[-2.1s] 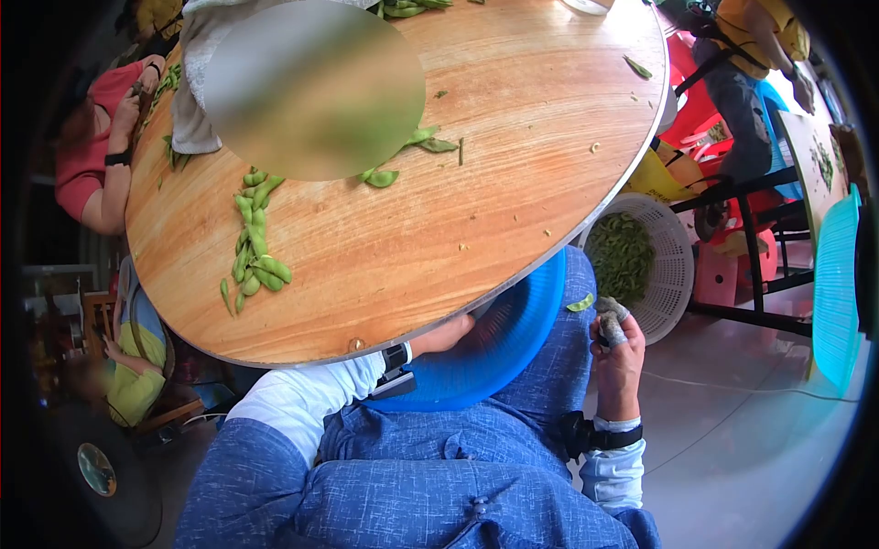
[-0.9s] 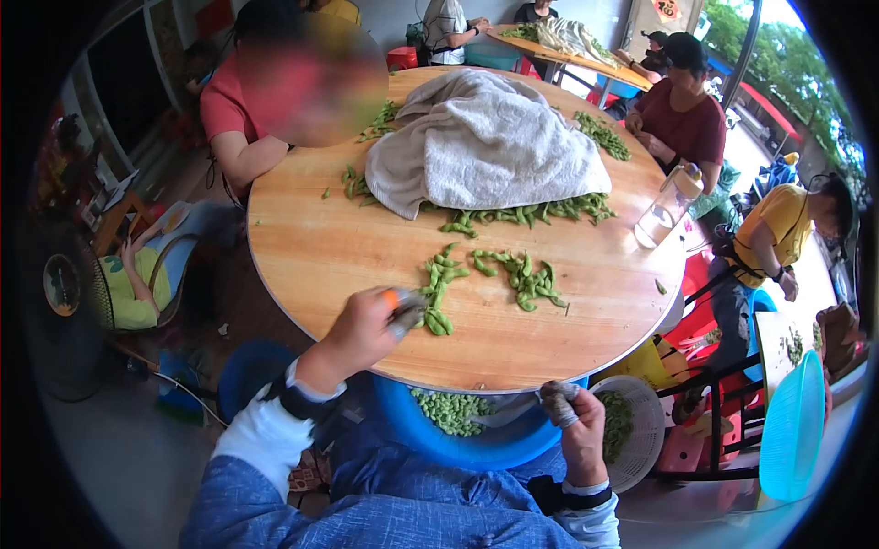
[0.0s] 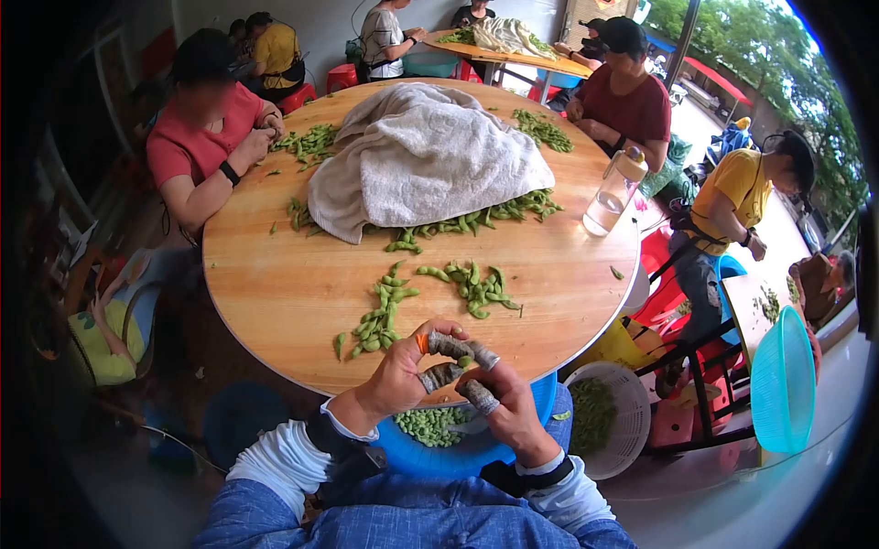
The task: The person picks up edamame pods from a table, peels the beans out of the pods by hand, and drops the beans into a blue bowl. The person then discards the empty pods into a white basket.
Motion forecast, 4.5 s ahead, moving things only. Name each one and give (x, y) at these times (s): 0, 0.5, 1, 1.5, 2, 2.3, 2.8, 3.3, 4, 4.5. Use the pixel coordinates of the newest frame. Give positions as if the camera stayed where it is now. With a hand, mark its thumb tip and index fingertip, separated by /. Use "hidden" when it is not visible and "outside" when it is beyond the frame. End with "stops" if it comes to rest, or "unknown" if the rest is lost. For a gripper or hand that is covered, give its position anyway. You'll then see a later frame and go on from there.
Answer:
green edamame pod: (464, 361) (463, 390) (474, 404) (476, 408) (473, 410) (476, 409) (460, 402) (468, 376) (464, 364) (476, 373)
left hand: (461, 373)/(465, 356) (445, 370)/(459, 392) (447, 417)/(451, 399) (447, 418)/(451, 401) (467, 411)/(464, 405) (462, 407)/(460, 401) (411, 342)/(406, 335) (460, 384)/(452, 367) (426, 342)/(418, 341) (449, 383)/(453, 373)
right hand: (466, 388)/(463, 357) (494, 393)/(480, 370) (484, 406)/(474, 394) (482, 408)/(472, 399) (480, 407)/(470, 399) (481, 407)/(475, 403) (473, 395)/(463, 389) (473, 369)/(464, 367) (455, 363)/(453, 357) (487, 361)/(476, 361)

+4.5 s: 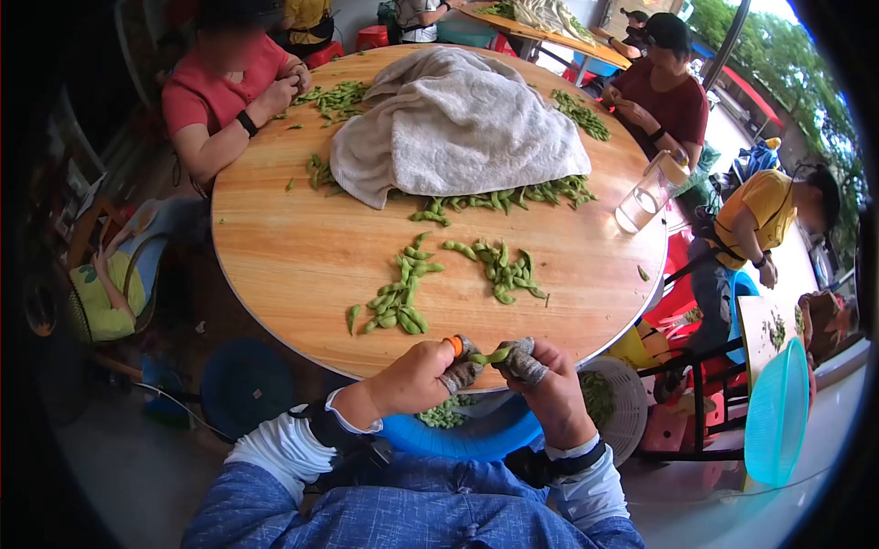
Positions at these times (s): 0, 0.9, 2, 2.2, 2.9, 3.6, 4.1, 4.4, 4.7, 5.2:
green edamame pod: (489, 357) (487, 358) (586, 311) (608, 315) hidden hidden hidden hidden hidden hidden
green edamame pod: (460, 248) (460, 248) (460, 248) (460, 248) (460, 248) (466, 252) (465, 265) (484, 370) stops
left hand: (471, 373)/(476, 364) (450, 386)/(463, 365) (496, 341)/(503, 337) (507, 361)/(512, 349) (419, 450)/(416, 442) (451, 270)/(463, 248) (463, 283)/(463, 282) (480, 367)/(480, 374) (477, 374)/(477, 379) (480, 383)/(472, 367)
right hand: (516, 356)/(503, 354) (491, 368)/(482, 366) (583, 325)/(587, 311) (624, 336)/(626, 321) (457, 378)/(452, 367) (498, 363)/(498, 351) (528, 358)/(523, 339) (509, 374)/(489, 364) (506, 376)/(489, 366) (500, 371)/(490, 358)

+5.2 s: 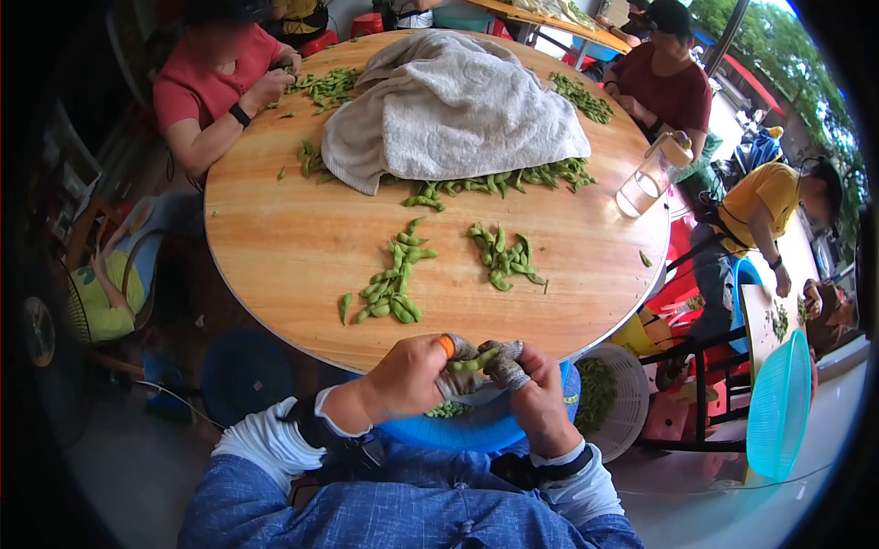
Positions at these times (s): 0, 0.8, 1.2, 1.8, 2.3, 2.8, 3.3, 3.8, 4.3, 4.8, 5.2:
green edamame pod: (474, 362) (463, 362) (475, 364) (606, 334) hidden hidden hidden hidden hidden hidden hidden
green edamame pod: hidden hidden hidden hidden (457, 256) (526, 338) (586, 309) (564, 352) (536, 398) (537, 356) (482, 394)
left hand: (475, 375)/(466, 358) (479, 366)/(476, 367) (461, 367)/(466, 374) (457, 388)/(470, 382) (447, 262)/(445, 253) (476, 356)/(484, 338) (443, 431)/(447, 423) (407, 409)/(402, 404) (397, 414)/(389, 410) (401, 433)/(407, 428) (460, 401)/(464, 409)
right hand: (495, 362)/(485, 348) (486, 367)/(477, 359) (486, 387)/(485, 377) (622, 336)/(623, 321) (561, 358)/(567, 330) (512, 355)/(508, 333) (580, 316)/(575, 307) (560, 360)/(556, 363) (525, 411)/(520, 394) (539, 365)/(539, 351) (495, 405)/(497, 379)

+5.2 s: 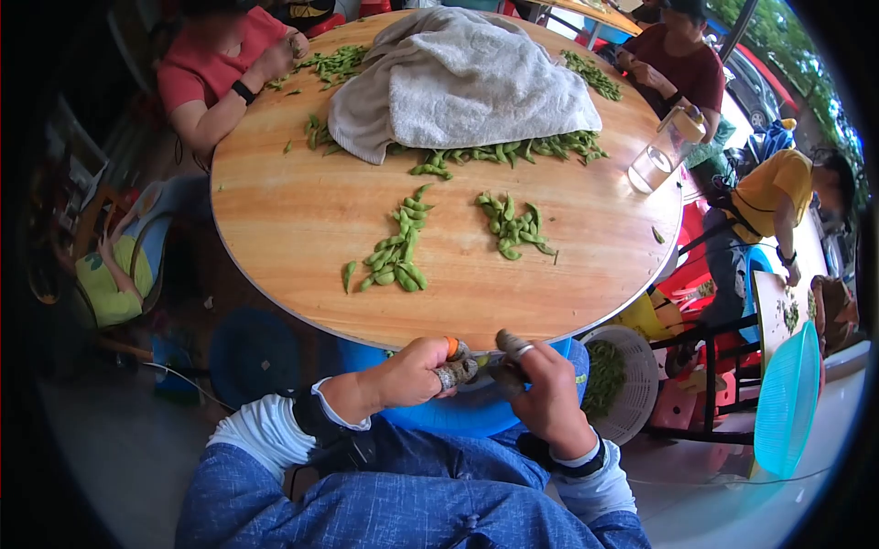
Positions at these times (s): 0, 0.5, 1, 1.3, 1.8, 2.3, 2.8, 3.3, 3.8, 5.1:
green edamame pod: (488, 365) (481, 367) (481, 370) (480, 366) (479, 376) (477, 369) (475, 359) (481, 342) (483, 364) (486, 350)
left hand: (464, 373)/(468, 382) (472, 380)/(476, 378) (473, 384)/(482, 383) (458, 379)/(470, 361) (445, 395)/(450, 375) (460, 378)/(471, 358) (462, 367)/(473, 357) (468, 341)/(472, 339) (478, 367)/(480, 361) (476, 357)/(480, 362)
right hand: (501, 378)/(503, 350) (495, 377)/(480, 363) (490, 377)/(477, 360) (504, 369)/(487, 358) (491, 379)/(480, 363) (493, 376)/(479, 362) (479, 381)/(478, 369) (497, 372)/(503, 345) (491, 384)/(480, 364) (496, 374)/(490, 342)

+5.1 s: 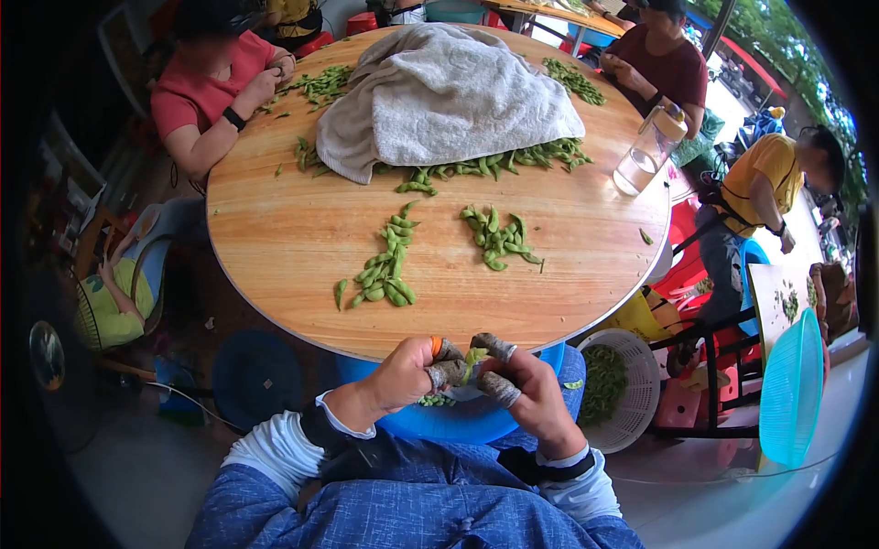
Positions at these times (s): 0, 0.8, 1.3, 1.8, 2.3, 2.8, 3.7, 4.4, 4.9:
green edamame pod: (472, 360) (477, 357) (482, 359) (490, 362) (484, 363) (461, 380) hidden hidden hidden
green edamame pod: (394, 296) (394, 296) (394, 296) (394, 296) (394, 296) (394, 296) (409, 304) (475, 351) (484, 351)
left hand: (463, 366)/(467, 371) (459, 380)/(467, 359) (448, 386)/(458, 363) (460, 384)/(458, 372) (461, 374)/(473, 367) (452, 389)/(468, 373) (419, 319)/(414, 313) (461, 365)/(461, 351) (472, 358)/(473, 373)
right hand: (483, 382)/(476, 352) (495, 377)/(481, 362) (488, 381)/(477, 365) (489, 382)/(478, 369) (483, 382)/(474, 367) (471, 394)/(470, 385) (507, 372)/(506, 348) (491, 352)/(479, 339) (495, 368)/(481, 358)

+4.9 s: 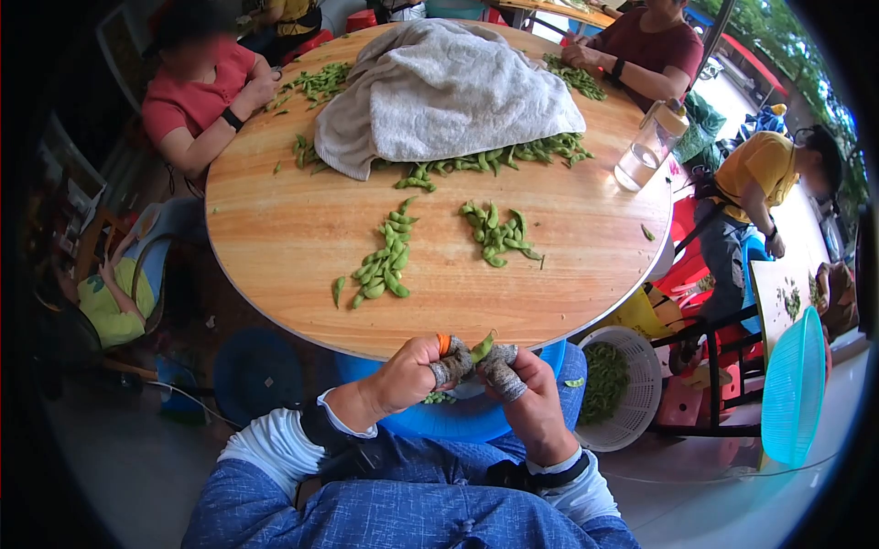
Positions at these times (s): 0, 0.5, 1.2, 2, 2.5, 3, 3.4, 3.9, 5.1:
green edamame pod: (482, 349) (483, 354) (481, 352) (467, 374) (607, 368) hidden hidden hidden hidden
green edamame pod: (396, 285) (396, 285) (396, 285) (396, 285) (400, 285) (431, 329) (463, 365) (472, 363) (471, 363)
left hand: (470, 356)/(471, 372) (474, 361)/(467, 383) (467, 379)/(470, 370) (463, 382)/(467, 384) (410, 297)/(395, 290) (428, 356)/(426, 341) (461, 382)/(470, 372) (459, 381)/(458, 363) (445, 351)/(467, 362)
right hand: (493, 366)/(480, 357) (492, 371)/(479, 361) (483, 368)/(475, 353) (479, 381)/(474, 375) (619, 359)/(615, 350) (484, 364)/(478, 336) (482, 366)/(474, 340) (491, 379)/(479, 365) (483, 379)/(473, 361)

